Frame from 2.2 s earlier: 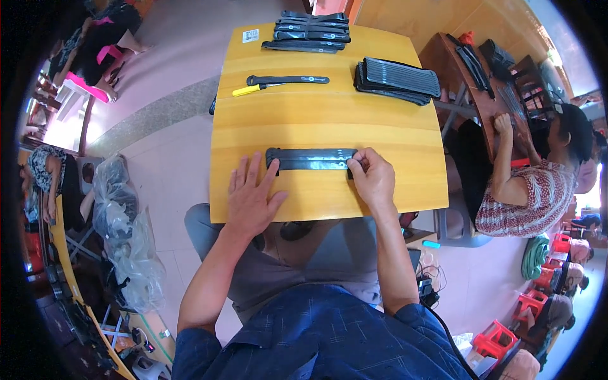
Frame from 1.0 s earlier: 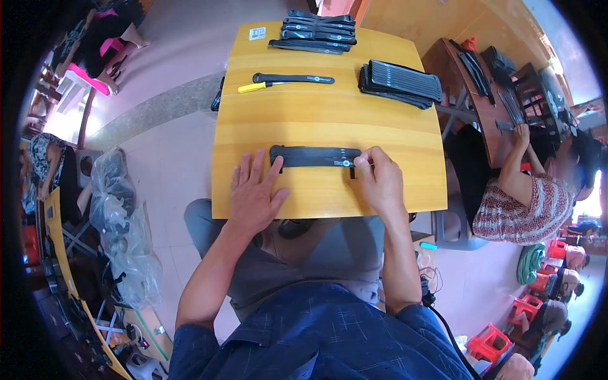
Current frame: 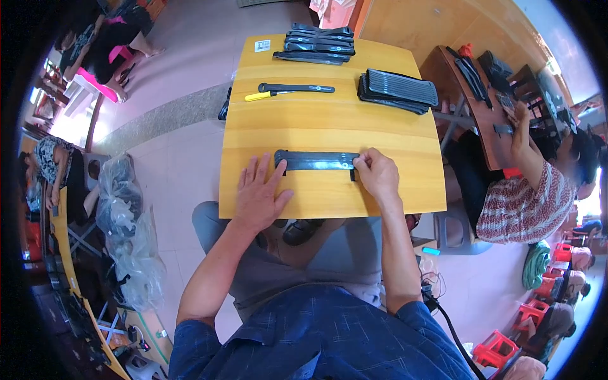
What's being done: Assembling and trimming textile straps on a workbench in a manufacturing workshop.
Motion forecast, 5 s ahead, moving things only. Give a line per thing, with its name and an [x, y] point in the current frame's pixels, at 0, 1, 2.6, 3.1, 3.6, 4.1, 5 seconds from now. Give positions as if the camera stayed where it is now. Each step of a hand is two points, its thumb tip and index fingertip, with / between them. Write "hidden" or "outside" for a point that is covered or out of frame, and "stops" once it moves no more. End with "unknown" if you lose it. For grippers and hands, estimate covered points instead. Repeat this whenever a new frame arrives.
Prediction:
left hand: [289, 192]/[282, 163] [289, 192]/[283, 162] [288, 192]/[282, 163] [286, 194]/[279, 162] [308, 200]/[299, 158] [279, 200]/[257, 165] [222, 204]/[199, 185]
right hand: [357, 159]/[363, 161] [357, 161]/[363, 162] [356, 162]/[361, 164] [365, 157]/[372, 149] [316, 195]/[319, 158] [329, 183]/[345, 145] [338, 175]/[350, 140]

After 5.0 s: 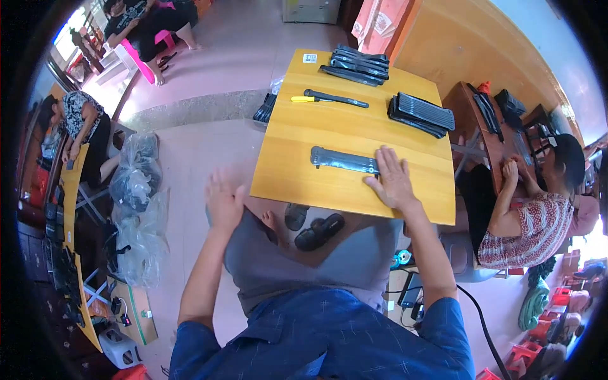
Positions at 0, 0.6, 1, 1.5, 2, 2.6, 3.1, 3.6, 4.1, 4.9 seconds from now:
left hand: [249, 189]/[232, 167] [218, 220]/[215, 207] [215, 218]/[215, 206] [218, 213]/[218, 202] [220, 212]/[219, 204] [351, 257]/[359, 243] [392, 308]/[390, 301] [380, 307]/[384, 300] [381, 306]/[384, 298] [306, 167]/[306, 162]
right hand: [362, 181]/[375, 152] [332, 194]/[344, 160] [334, 206]/[340, 172] [332, 204]/[339, 170] [334, 188]/[341, 161] [289, 242]/[282, 234] [251, 271]/[245, 275] [253, 276]/[249, 281] [260, 276]/[256, 279] [315, 208]/[316, 208]

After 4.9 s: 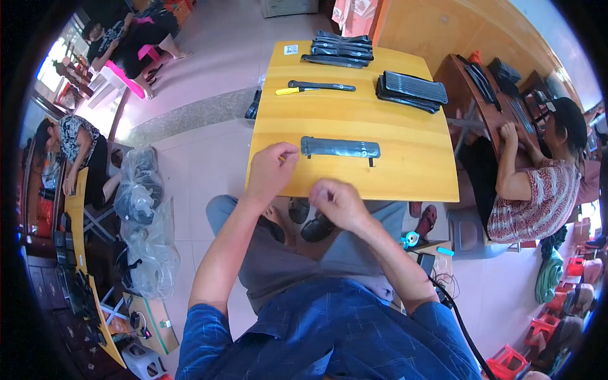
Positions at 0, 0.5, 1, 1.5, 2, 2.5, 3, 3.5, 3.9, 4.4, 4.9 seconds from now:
yellow-handled screwdriver: [296, 90] [296, 90] [296, 90] [296, 90] [296, 90] [296, 90] [296, 90] [299, 95] [301, 100] [309, 114] [318, 222]
left hand: [297, 158]/[297, 153] [300, 146]/[299, 143] [300, 149]/[299, 144] [299, 152]/[297, 145] [299, 149]/[296, 145] [299, 150]/[296, 144] [285, 107]/[285, 95] [293, 107]/[295, 96] [296, 111]/[298, 101] [305, 126]/[304, 119] [322, 234]/[322, 223]
right hand: [312, 199]/[313, 199] [321, 150]/[322, 147] [319, 150]/[316, 143] [316, 150]/[313, 142] [314, 148]/[313, 141] [315, 150]/[313, 142] [322, 152]/[317, 144] [330, 148]/[323, 142] [329, 150]/[323, 143] [339, 137]/[338, 125] [331, 225]/[338, 226]

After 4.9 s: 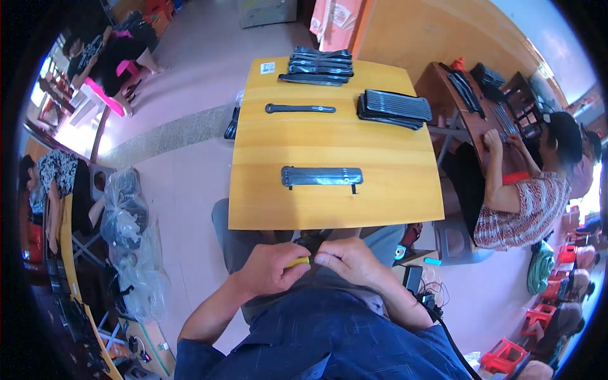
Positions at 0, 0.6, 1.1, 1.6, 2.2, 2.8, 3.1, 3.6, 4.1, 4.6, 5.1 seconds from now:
yellow-handled screwdriver: [303, 260] [312, 282] [307, 267] [293, 272] [286, 263] [292, 260] [314, 287] [324, 296] [297, 251] [303, 223] [308, 225]
black layered strap with logo: [300, 108] [300, 108] [300, 108] [296, 109] [304, 117] [332, 196] [355, 236] [377, 227] [331, 215] [327, 217] [327, 218]
left hand: [308, 269]/[307, 258] [315, 288]/[312, 276] [305, 274]/[304, 264] [291, 277]/[293, 272] [283, 272]/[284, 268] [287, 266]/[289, 265] [308, 288]/[309, 287] [319, 298]/[318, 297] [298, 252]/[294, 246] [300, 232]/[299, 224] [302, 235]/[306, 223]
right hand: [316, 259]/[323, 257] [318, 278]/[323, 281] [316, 250]/[316, 252] [304, 120]/[307, 109] [299, 120]/[304, 112] [339, 202]/[329, 200] [358, 230]/[345, 230] [383, 219]/[368, 216] [333, 219]/[331, 211] [321, 220]/[319, 213] [322, 222]/[320, 213]

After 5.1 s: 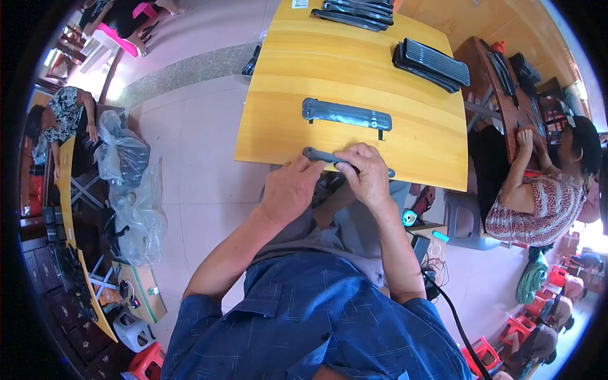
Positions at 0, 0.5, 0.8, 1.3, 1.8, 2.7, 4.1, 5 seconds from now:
yellow-handled screwdriver: [325, 164] [327, 164] [326, 165] [326, 162] [322, 160] [312, 152] [312, 141] [304, 149]
left hand: [316, 176]/[322, 163] [319, 175]/[323, 164] [319, 175]/[322, 166] [323, 169]/[319, 153] [318, 163]/[314, 146] [308, 157]/[309, 142] [303, 151]/[306, 136] [299, 147]/[306, 142]
right hand: [340, 166]/[339, 155] [339, 167]/[339, 157] [339, 167]/[339, 157] [339, 167]/[341, 159] [340, 165]/[340, 158] [341, 164]/[342, 159] [323, 146]/[327, 141] [319, 150]/[319, 144]

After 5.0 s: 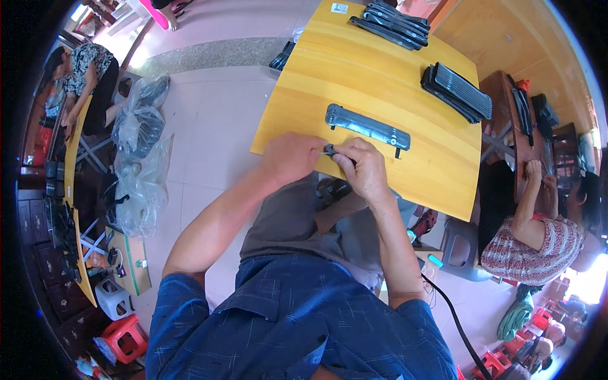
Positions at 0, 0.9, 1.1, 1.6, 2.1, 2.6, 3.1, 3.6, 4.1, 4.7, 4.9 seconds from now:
yellow-handled screwdriver: [321, 153] [310, 151] [312, 152] [319, 153] hidden hidden hidden [310, 155] [330, 152] [346, 168] hidden
black layered strap with logo: [355, 164] [357, 166] [358, 166] [360, 166] [359, 166] [363, 174] [364, 174] [366, 174] [348, 182] [360, 186] [379, 164]
left hand: [317, 150]/[324, 146] [305, 151]/[313, 146] [308, 155]/[314, 151] [313, 156]/[317, 152] [319, 153]/[326, 149] [313, 154]/[317, 154] [312, 155]/[315, 155] [324, 159]/[306, 164] [342, 160]/[334, 179] [355, 177]/[345, 189] [340, 154]/[331, 173]
right hand: [335, 157]/[337, 151] [338, 158]/[338, 154] [339, 159]/[339, 155] [341, 159]/[340, 154] [339, 161]/[340, 155] [332, 160]/[337, 157] [328, 154]/[335, 156] [338, 148]/[341, 148] [351, 154]/[346, 157] [358, 162]/[353, 180] [424, 141]/[414, 150]

